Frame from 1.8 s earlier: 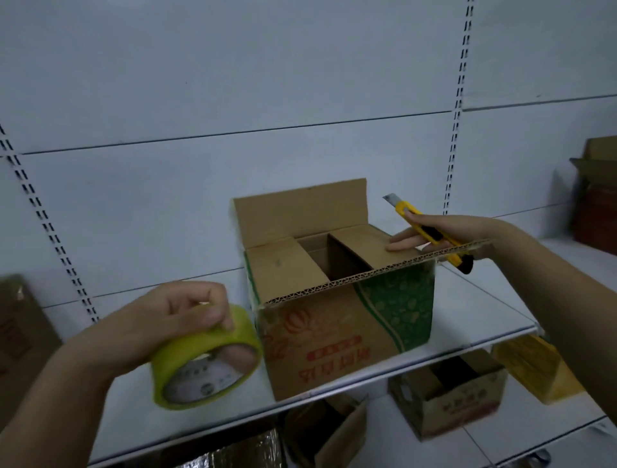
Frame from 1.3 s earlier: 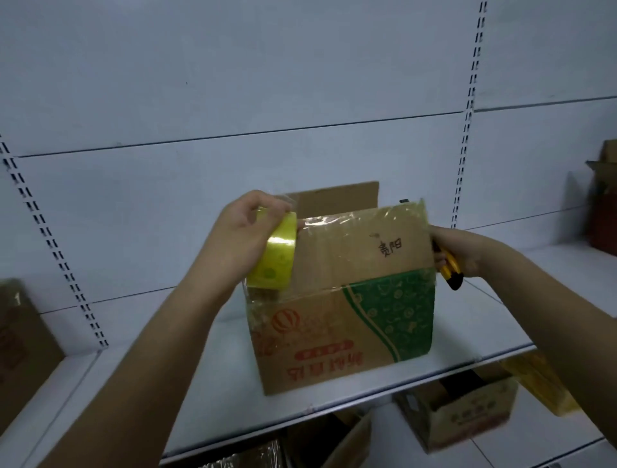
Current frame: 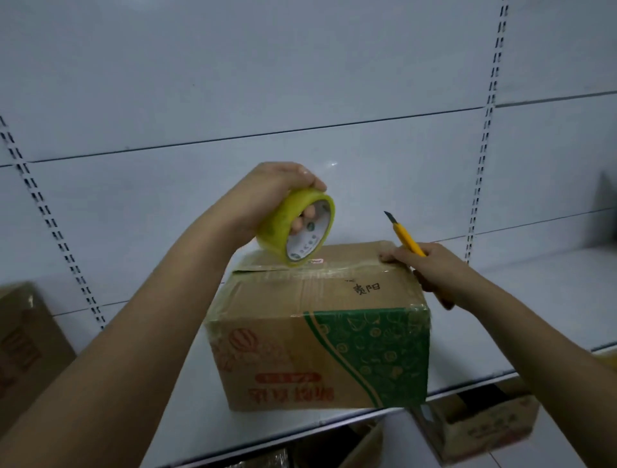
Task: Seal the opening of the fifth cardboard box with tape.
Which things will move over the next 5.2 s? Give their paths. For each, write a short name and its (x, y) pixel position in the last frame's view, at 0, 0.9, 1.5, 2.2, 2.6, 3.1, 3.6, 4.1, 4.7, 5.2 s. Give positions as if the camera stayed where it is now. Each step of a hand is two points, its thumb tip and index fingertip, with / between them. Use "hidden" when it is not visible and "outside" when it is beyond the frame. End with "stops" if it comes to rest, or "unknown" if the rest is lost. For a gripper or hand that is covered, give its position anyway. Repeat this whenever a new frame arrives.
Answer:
green and brown cardboard box: (320, 328) (326, 322) (326, 322) (326, 322) (326, 322) (326, 322) (326, 322) (316, 327) (320, 330) (305, 339)
yellowish roll of clear tape: (299, 226) (370, 239) (353, 231) (366, 241) (309, 241) (309, 244) (308, 246) (184, 266) (210, 315) (208, 348)
yellow utility knife: (416, 257) (466, 329) stops
left hand: (307, 175)/(318, 191) (385, 202)/(391, 215) (391, 204)/(389, 194) (353, 245)/(340, 246) (297, 225)/(321, 211) (296, 231)/(326, 214) (299, 245)/(317, 217) (165, 254)/(207, 233) (189, 314)/(216, 279) (199, 316)/(217, 296)
right hand: (386, 247)/(385, 263) (435, 204)/(427, 219) (386, 182)/(395, 198) (409, 224)/(411, 237) (438, 259)/(437, 269) (408, 276)/(414, 295) (357, 265)/(377, 278) (344, 264)/(371, 270) (327, 272)/(357, 258) (244, 289)/(301, 299)

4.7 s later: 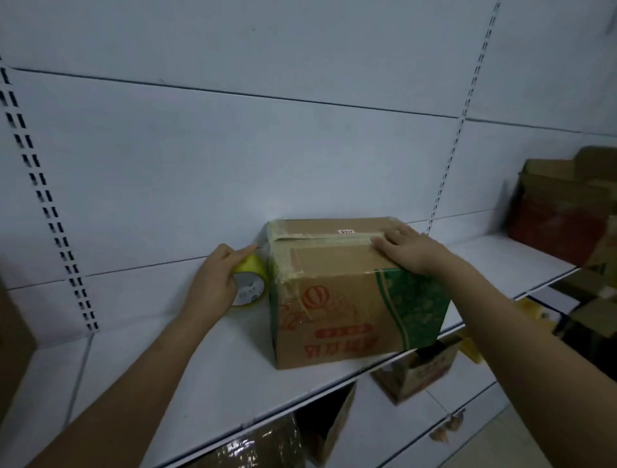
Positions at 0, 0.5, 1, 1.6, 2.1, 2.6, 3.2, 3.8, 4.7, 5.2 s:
green and brown cardboard box: (355, 291) (364, 295) (344, 277) (348, 292) (418, 279) (418, 279) (418, 279) (447, 282) (466, 275) (466, 275)
yellowish roll of clear tape: (245, 282) (274, 308) (266, 346) (316, 350) (377, 336) (396, 328) (439, 336) (461, 355) (439, 344) (435, 339)
yellow utility knife: (449, 288) (449, 288) (449, 288) (449, 288) (449, 288) (477, 267) (522, 232) (455, 225) (532, 300) (500, 303)
left hand: (220, 281)/(252, 244) (270, 275)/(272, 258) (280, 317)/(285, 304) (338, 313)/(338, 309) (400, 300)/(398, 302) (418, 295)/(407, 295) (452, 300)/(447, 301) (481, 310)/(465, 318) (454, 317)/(451, 315) (450, 309)/(449, 309)
right hand: (372, 238)/(383, 229) (317, 249)/(349, 262) (290, 288)/(305, 241) (321, 284)/(331, 255) (499, 272)/(485, 264) (449, 288)/(448, 284) (525, 241)/(518, 252) (451, 233)/(451, 220) (557, 315)/(534, 282) (524, 320)/(498, 291)

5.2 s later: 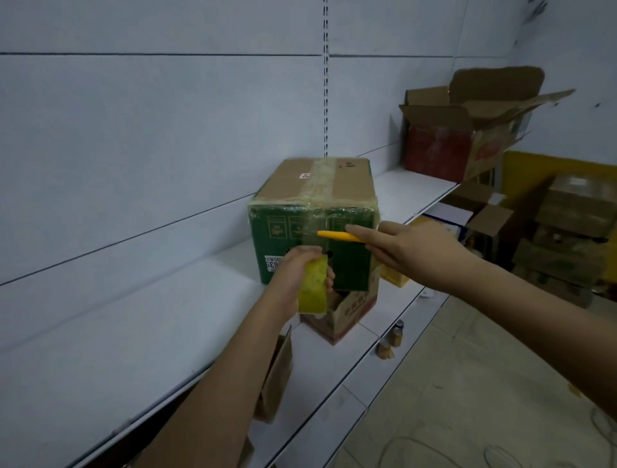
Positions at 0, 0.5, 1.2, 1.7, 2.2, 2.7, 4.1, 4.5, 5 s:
yellowish roll of clear tape: (313, 285) (312, 287) (302, 294) (284, 296) (206, 313) (216, 279) (233, 203) (251, 213) (265, 215)
yellow utility knife: (347, 236) (340, 238) (357, 236) (295, 198) (249, 290) (246, 294) stops
left hand: (321, 253)/(323, 253) (320, 253)/(321, 257) (311, 262)/(313, 263) (291, 262)/(292, 263) (211, 275)/(210, 282) (250, 252)/(251, 250) (257, 208)/(275, 181) (277, 205)/(290, 183) (289, 203)/(298, 182)
right hand: (367, 247)/(349, 226) (357, 247)/(347, 234) (376, 249)/(361, 227) (311, 230)/(316, 188) (244, 291)/(242, 273) (244, 232)/(246, 236) (373, 211)/(403, 203) (368, 203)/(375, 188) (303, 198)/(309, 182)

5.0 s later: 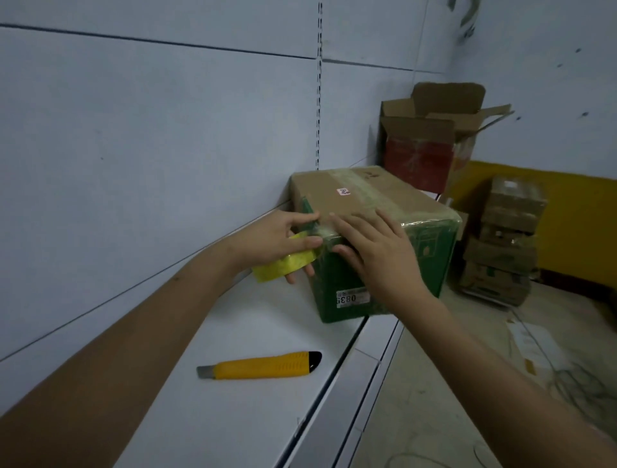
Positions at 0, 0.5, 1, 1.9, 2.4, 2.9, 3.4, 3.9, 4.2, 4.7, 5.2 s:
green and brown cardboard box: (371, 241) (371, 241) (371, 241) (385, 237) (382, 234) (387, 234) (387, 234) (387, 234) (387, 234) (387, 234) (391, 231)
yellowish roll of clear tape: (284, 259) (280, 251) (285, 251) (343, 272) (331, 274) (330, 278) (329, 278) (329, 290) (302, 297) (287, 291) (316, 271)
yellow utility knife: (260, 366) (260, 366) (251, 368) (400, 197) (396, 196) (365, 261) (370, 266) (367, 270) (373, 309) (317, 298) (305, 310)
left hand: (321, 242)/(321, 213) (307, 242)/(321, 209) (311, 239)/(321, 210) (374, 261)/(366, 214) (359, 259)/(347, 220) (362, 260)/(358, 257) (358, 261)/(358, 261) (350, 269)/(355, 268) (326, 270)/(328, 278) (305, 264)/(308, 270) (328, 244)/(331, 252)
right hand: (341, 235)/(341, 213) (318, 234)/(323, 232) (263, 382)/(260, 345) (409, 212)/(411, 217) (401, 208)/(409, 212) (365, 280)/(378, 245) (381, 290)/(389, 256) (381, 298)/(386, 262) (381, 334)/(385, 305) (315, 307)/(329, 305) (388, 227)/(390, 216)

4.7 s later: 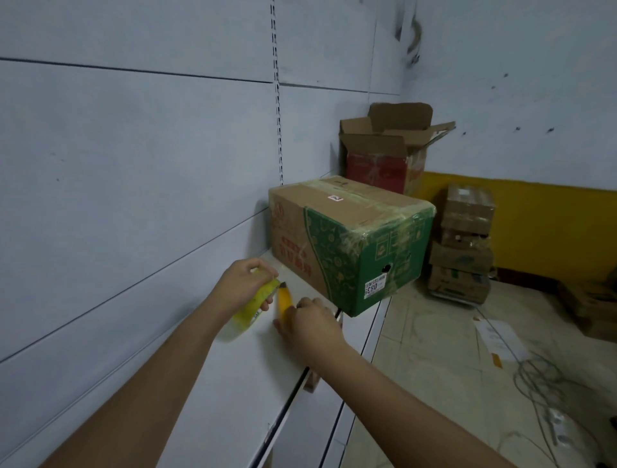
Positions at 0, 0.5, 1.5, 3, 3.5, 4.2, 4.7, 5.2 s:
green and brown cardboard box: (351, 241) (350, 237) (344, 237) (305, 236) outside outside outside hidden
yellowish roll of clear tape: (255, 301) (280, 278) (305, 248) (139, 255) hidden hidden hidden hidden
yellow utility knife: (284, 305) (273, 316) stops
left hand: (270, 273)/(274, 279) (290, 252)/(294, 259) (303, 219)/(301, 222) (128, 212)/(124, 207) unknown
right hand: (282, 314)/(297, 311) (345, 233)/(348, 223) (401, 209)/(407, 206) (290, 281)/(307, 251) unknown

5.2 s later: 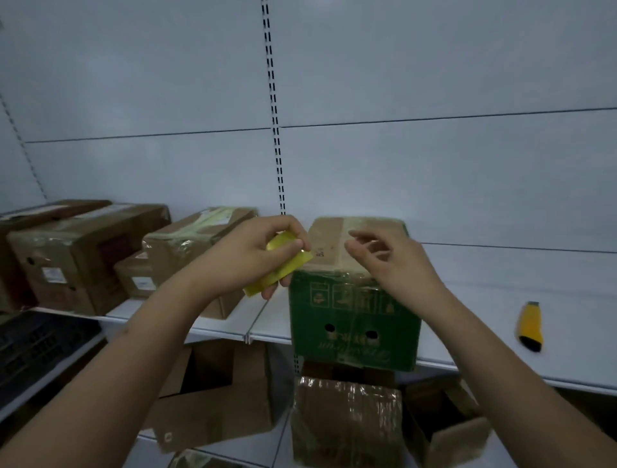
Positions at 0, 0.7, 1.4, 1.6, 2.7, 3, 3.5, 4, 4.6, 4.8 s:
yellowish roll of clear tape: (277, 263) (281, 274) (259, 269) (262, 271) (280, 288) (282, 287) (282, 291) (282, 287) (321, 297) (341, 299)
left hand: (303, 239)/(307, 248) (322, 281)/(332, 247) (296, 276)/(306, 255) (295, 276)/(307, 259) (315, 270)/(328, 251) (302, 259)/(326, 254) (300, 267)/(323, 252) (298, 261)/(314, 242) (346, 273)/(366, 261) (365, 275)/(386, 263)
right hand: (344, 240)/(346, 237) (367, 244)/(373, 256) (424, 268)/(426, 280) (429, 270)/(427, 281) (421, 280)/(417, 266) (429, 279)/(421, 265) (323, 271)/(326, 256) (315, 266)/(321, 259) (536, 354)/(538, 320) (508, 343)/(512, 326)

